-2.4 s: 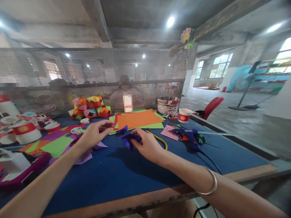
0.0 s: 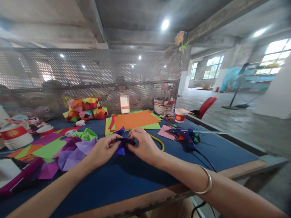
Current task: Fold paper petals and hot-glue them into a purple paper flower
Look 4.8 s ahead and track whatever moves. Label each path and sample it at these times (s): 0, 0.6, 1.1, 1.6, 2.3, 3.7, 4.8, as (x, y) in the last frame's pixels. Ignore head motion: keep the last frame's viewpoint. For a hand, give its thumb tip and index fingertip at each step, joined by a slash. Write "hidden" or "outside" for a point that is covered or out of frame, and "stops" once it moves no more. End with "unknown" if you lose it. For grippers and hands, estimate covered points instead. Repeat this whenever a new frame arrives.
dark purple paper flower: (124, 147) (125, 145) (120, 145) (121, 148) (121, 148) (120, 151) (119, 151)
left hand: (122, 142)/(126, 142) (123, 143)/(129, 140) (122, 144)/(124, 142) (122, 146)/(123, 141) (122, 145)/(124, 142) (125, 147)/(124, 150) (123, 145)/(126, 147)
right hand: (128, 145)/(132, 144) (130, 142)/(133, 140) (124, 143)/(127, 143) (125, 147)/(130, 147) (126, 146)/(131, 147) (126, 142)/(122, 143) (124, 144)/(124, 145)

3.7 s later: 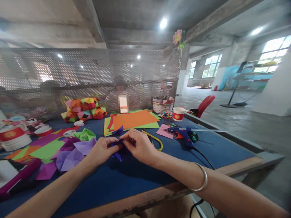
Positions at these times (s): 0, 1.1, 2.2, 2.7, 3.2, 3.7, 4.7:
right hand: (124, 142)/(120, 142) (122, 143)/(122, 145) (126, 144)/(125, 147) (126, 145)/(124, 146) (126, 146)/(126, 148) stops

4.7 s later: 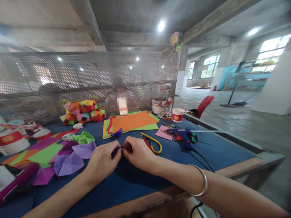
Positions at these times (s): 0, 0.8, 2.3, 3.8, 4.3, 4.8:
dark purple paper flower: (119, 151) (121, 143) (118, 149) (116, 150) (117, 151) (118, 152)
left hand: (120, 149)/(120, 154) (124, 143)/(123, 140) (121, 145)/(121, 144) (118, 143)/(121, 145) (119, 144)/(122, 146) (121, 144)/(121, 149)
right hand: (125, 150)/(126, 152) (127, 140)/(128, 143) (123, 141)/(122, 141) (120, 145)/(123, 147) (123, 146)/(126, 150) (124, 147)/(125, 151)

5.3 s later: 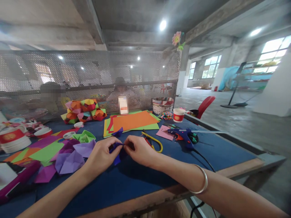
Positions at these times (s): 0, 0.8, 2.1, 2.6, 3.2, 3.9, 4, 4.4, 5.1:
right hand: (126, 147)/(126, 150) (127, 149)/(127, 151) (126, 142)/(122, 140) (126, 141)/(123, 145) (124, 145)/(124, 148) (122, 146)/(127, 150) (124, 146)/(128, 149) (126, 144)/(128, 149) (125, 147)/(125, 149)

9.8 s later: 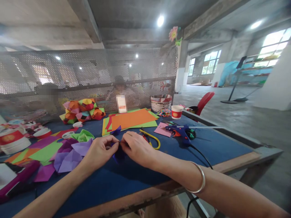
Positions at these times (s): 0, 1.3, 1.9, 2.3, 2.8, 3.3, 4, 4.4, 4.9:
dark purple paper flower: (119, 152) (117, 144) (118, 140) (116, 144) (115, 143) (114, 142) (111, 141) stops
blue hot glue gun: (181, 131) (181, 131) (181, 131) (181, 131) (181, 131) (181, 131) (180, 130) (179, 131) (153, 113)
left hand: (119, 144)/(119, 148) (117, 137)/(119, 141) (121, 140)/(121, 140) (118, 141)/(119, 143) (117, 140)/(120, 141) (117, 140)/(119, 140) (115, 138)/(116, 138) stops
right hand: (122, 143)/(123, 147) (121, 138)/(121, 140) (121, 136)/(122, 137) (120, 141)/(122, 141) (121, 137)/(121, 141) (124, 130)/(121, 137) (173, 129)/(177, 134) (176, 134)/(185, 139) (148, 124)/(154, 123)

